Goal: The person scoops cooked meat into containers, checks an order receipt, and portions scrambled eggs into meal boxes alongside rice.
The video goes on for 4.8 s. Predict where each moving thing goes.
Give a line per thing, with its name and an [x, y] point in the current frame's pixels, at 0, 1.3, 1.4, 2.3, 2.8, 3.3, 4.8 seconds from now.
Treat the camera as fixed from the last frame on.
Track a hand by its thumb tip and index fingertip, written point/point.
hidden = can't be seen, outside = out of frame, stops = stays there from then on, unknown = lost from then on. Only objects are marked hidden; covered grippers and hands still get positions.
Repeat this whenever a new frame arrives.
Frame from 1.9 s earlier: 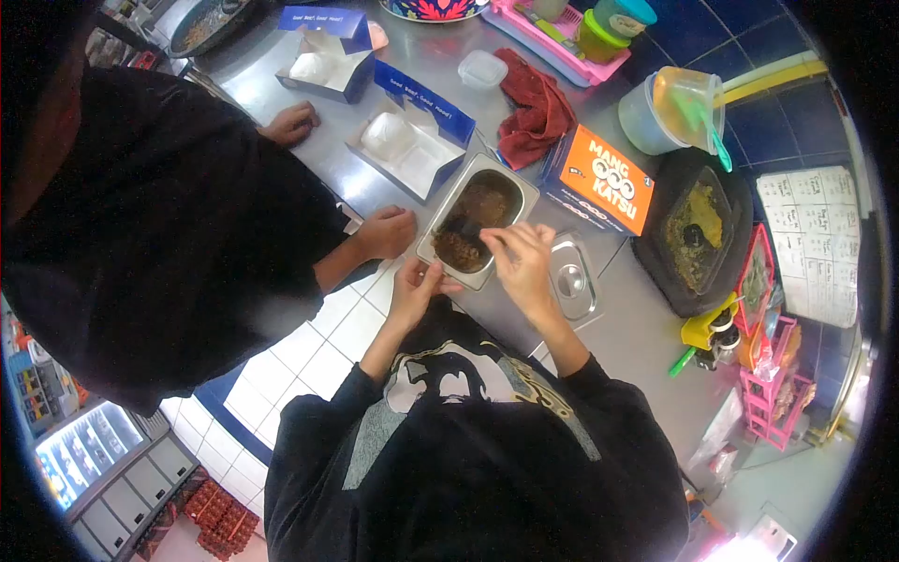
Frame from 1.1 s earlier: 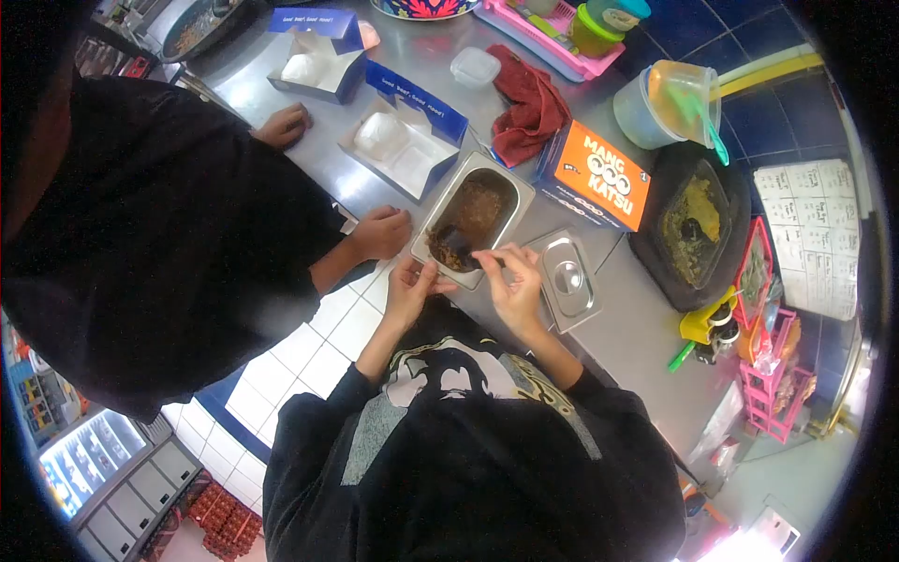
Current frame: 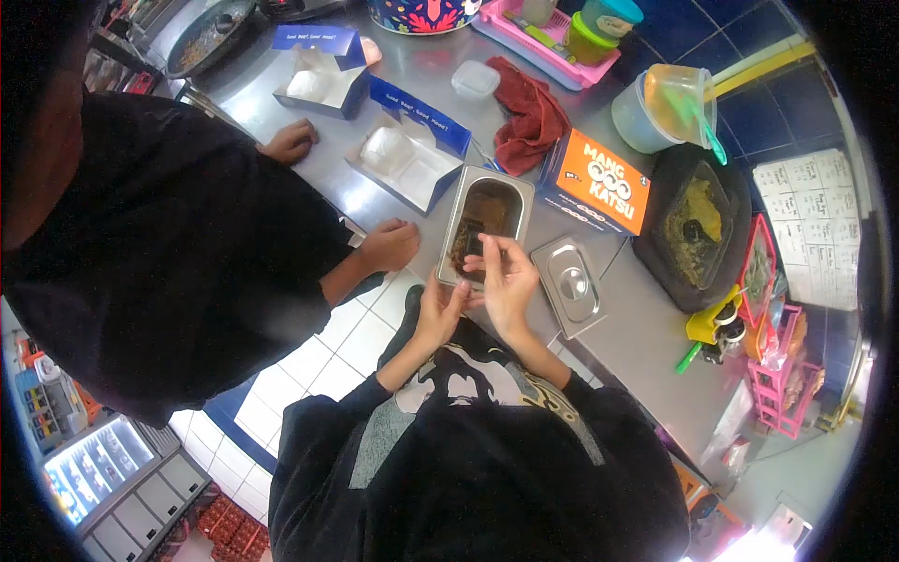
rectangular steel food pan: [486, 229] [477, 245] stops
black measuring scoop: [472, 246] [501, 237] [501, 237] [510, 228] [515, 224] [549, 205] [492, 230]
small clear plastic cup: [419, 174] [419, 174] [419, 174] [419, 171] [390, 153] [429, 203] [475, 216]
left hand: [465, 282]/[455, 259] [436, 297]/[434, 285] [406, 260]/[402, 249] [423, 204]/[418, 149] [400, 174]/[381, 122] [445, 224]/[398, 163] [488, 250]/[442, 191]
right hand: [491, 241]/[482, 239] [557, 247]/[543, 242] [560, 247]/[544, 243] [567, 241]/[553, 235] [572, 238]/[558, 233] [620, 217]/[602, 212] [551, 264]/[547, 262]

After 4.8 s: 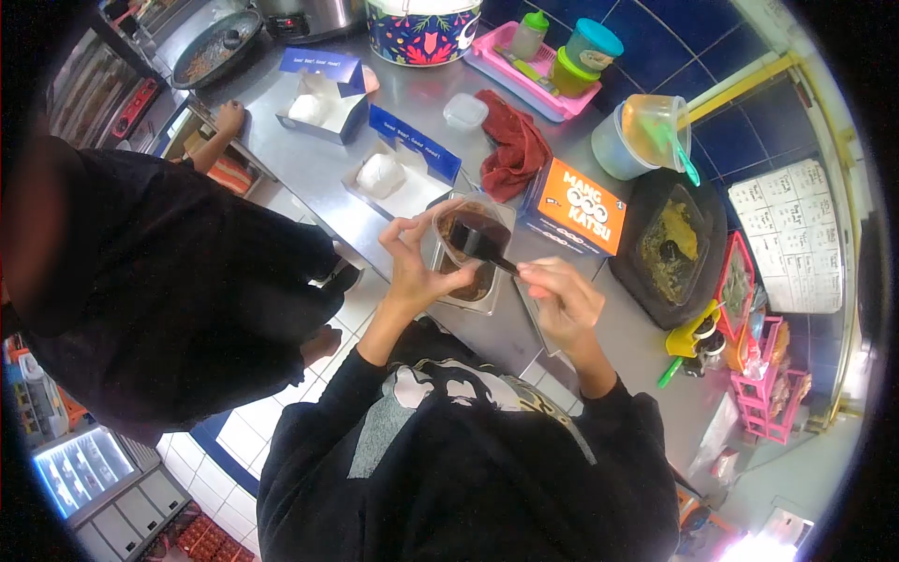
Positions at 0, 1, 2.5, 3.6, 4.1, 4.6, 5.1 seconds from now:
rectangular steel food pan: [468, 275] [468, 275] [482, 237] [483, 230] stops
black measuring scoop: [480, 244] [540, 213] [462, 262] [467, 268] [463, 269] [479, 255] [463, 251]
small clear plastic cup: [466, 232] [399, 190] [417, 196] stops
left hand: [475, 265]/[436, 210] [412, 210]/[381, 178] [443, 304]/[433, 285] [448, 305]/[438, 282] [456, 308]/[447, 286] [458, 309]/[441, 278] [459, 311]/[449, 284]
right hand: [533, 274]/[529, 271] [602, 233]/[583, 225] [478, 274]/[476, 271] [483, 267]/[478, 265] [482, 271]/[475, 268] [512, 259]/[504, 253] [476, 253]/[469, 247]

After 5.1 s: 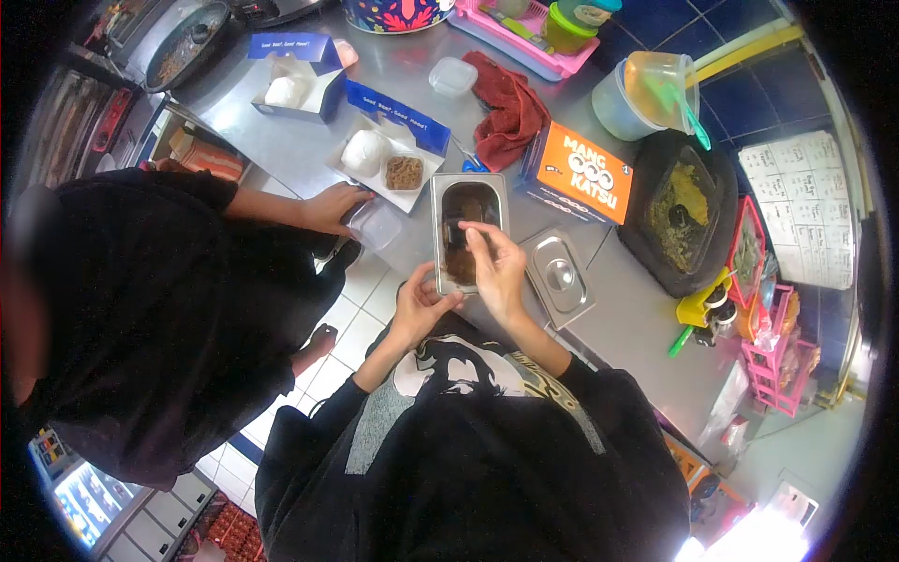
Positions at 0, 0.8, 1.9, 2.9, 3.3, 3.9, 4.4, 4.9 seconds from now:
black measuring scoop: [457, 232] [456, 233] [492, 225] [521, 212] [485, 220] [520, 198] [492, 214] [507, 190]
small clear plastic cup: [375, 223] [375, 223] [349, 212] [471, 228] [465, 223] [471, 219] [466, 222] [457, 206]
right hand: [471, 233]/[463, 227] [467, 237]/[461, 231] [549, 240]/[539, 230] [597, 229]/[586, 214] [519, 265]/[517, 255] [568, 248]/[567, 237] [565, 232]/[554, 224] [580, 214]/[568, 199]

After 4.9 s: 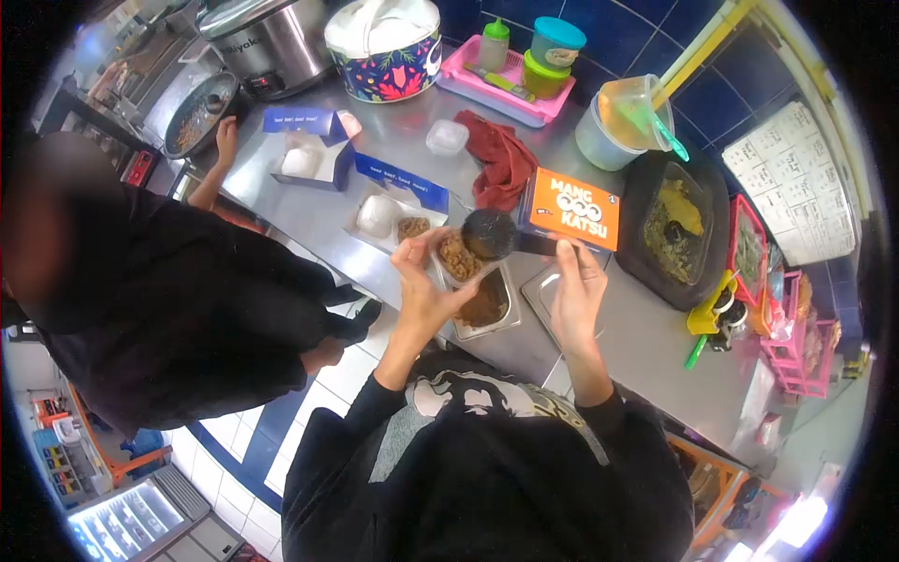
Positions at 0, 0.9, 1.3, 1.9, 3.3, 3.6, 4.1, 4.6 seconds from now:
rectangular steel food pan: [482, 292] [482, 292] [482, 292] [482, 292] [482, 292] [479, 282] [476, 277] [310, 430]
steel pan lid: [545, 301] [545, 301] [545, 301] [545, 301] [576, 318] [475, 284] [473, 283] [285, 450]
black measuring scoop: [499, 236] [468, 283] [464, 283] [469, 285] [474, 290] hidden hidden hidden
small clear plastic cup: [457, 254] [310, 155] [323, 159] [327, 164] [324, 162] [324, 162] [324, 162] hidden
left hand: [479, 275]/[428, 240] [326, 158]/[289, 150] [333, 171]/[302, 153] [332, 177]/[306, 155] [426, 312]/[432, 305] [433, 316]/[436, 310] [452, 343]/[429, 324] [287, 488]/[278, 466]
right hand: [561, 246]/[550, 235] [483, 303]/[480, 296] [478, 303]/[475, 294] [483, 305]/[478, 296] [576, 322]/[581, 322] [475, 285]/[485, 269] [499, 296]/[506, 289] [301, 452]/[298, 439]

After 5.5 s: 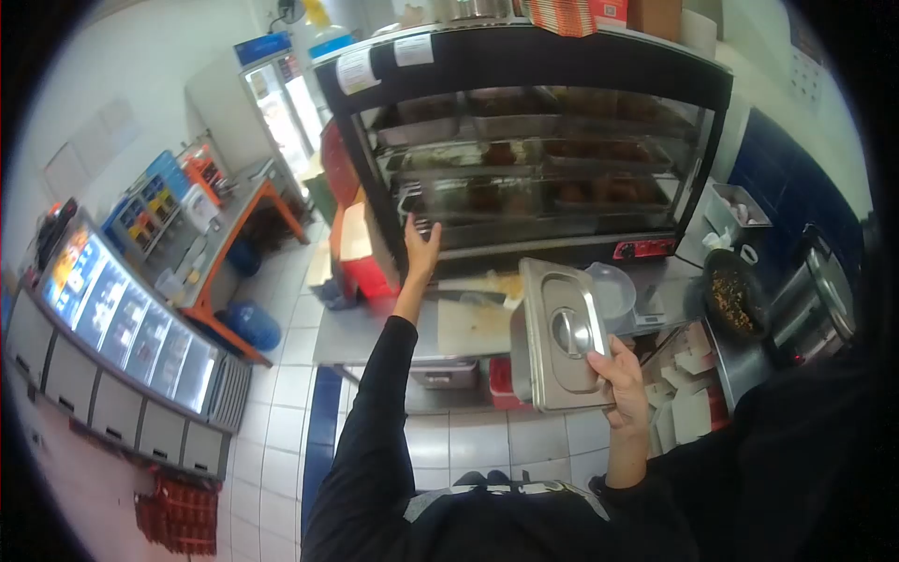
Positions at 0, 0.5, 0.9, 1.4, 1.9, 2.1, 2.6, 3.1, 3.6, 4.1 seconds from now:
rectangular steel food pan: [555, 339] [442, 245] [453, 223] [448, 211] [437, 213] [433, 202] hidden hidden hidden hidden
steel pan lid: [567, 334] [447, 231] [453, 209] [448, 195] [438, 206] [434, 195] hidden hidden hidden hidden
sliding glass warmer door: [464, 176] [549, 165] [574, 151] [574, 151] [574, 151] [574, 151] [495, 143] [442, 135] [633, 359] hidden
white paper order receipt: [413, 51] [413, 51] [413, 51] [413, 51] [413, 51] [413, 51] [413, 47] [467, 168] outside hidden
left hand: [439, 224]/[410, 213] [497, 223]/[467, 199] [457, 239]/[448, 209] [435, 246]/[431, 234] [438, 241]/[425, 227] [435, 222]/[421, 207] [420, 58]/[385, 41] [455, 166]/[414, 137] outside unknown
right hand: [593, 353]/[591, 342] [470, 233]/[469, 224] [469, 206]/[471, 207] [458, 186]/[460, 187] [446, 192]/[452, 196] [481, 167]/[489, 165] [477, 147]/[505, 125] [439, 206]/[465, 187] outside unknown

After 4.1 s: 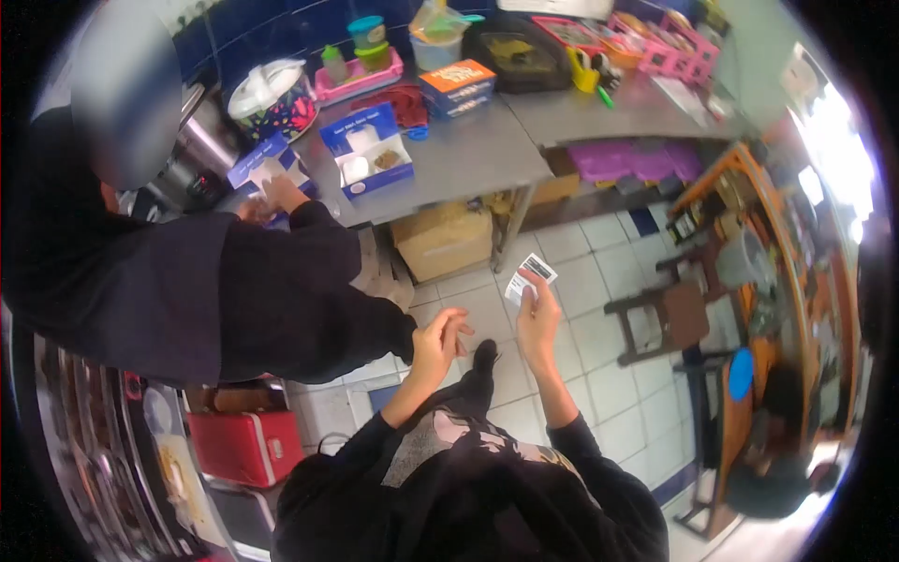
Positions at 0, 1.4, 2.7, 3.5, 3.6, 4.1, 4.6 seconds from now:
white paper order receipt: [530, 280] [440, 146] [446, 136] [447, 112] [449, 113] [456, 121] [458, 118]
left hand: [460, 322]/[463, 314] [414, 200]/[402, 191] [385, 151]/[370, 150] [387, 146]/[382, 145] [409, 150]/[403, 148] [415, 164]/[410, 150] [419, 171]/[410, 156]
right hand: [531, 285]/[526, 269] [440, 144]/[431, 139] [448, 133]/[438, 129] [447, 107]/[441, 108] [449, 110]/[442, 109] [456, 120]/[449, 113] [460, 117]/[452, 109]

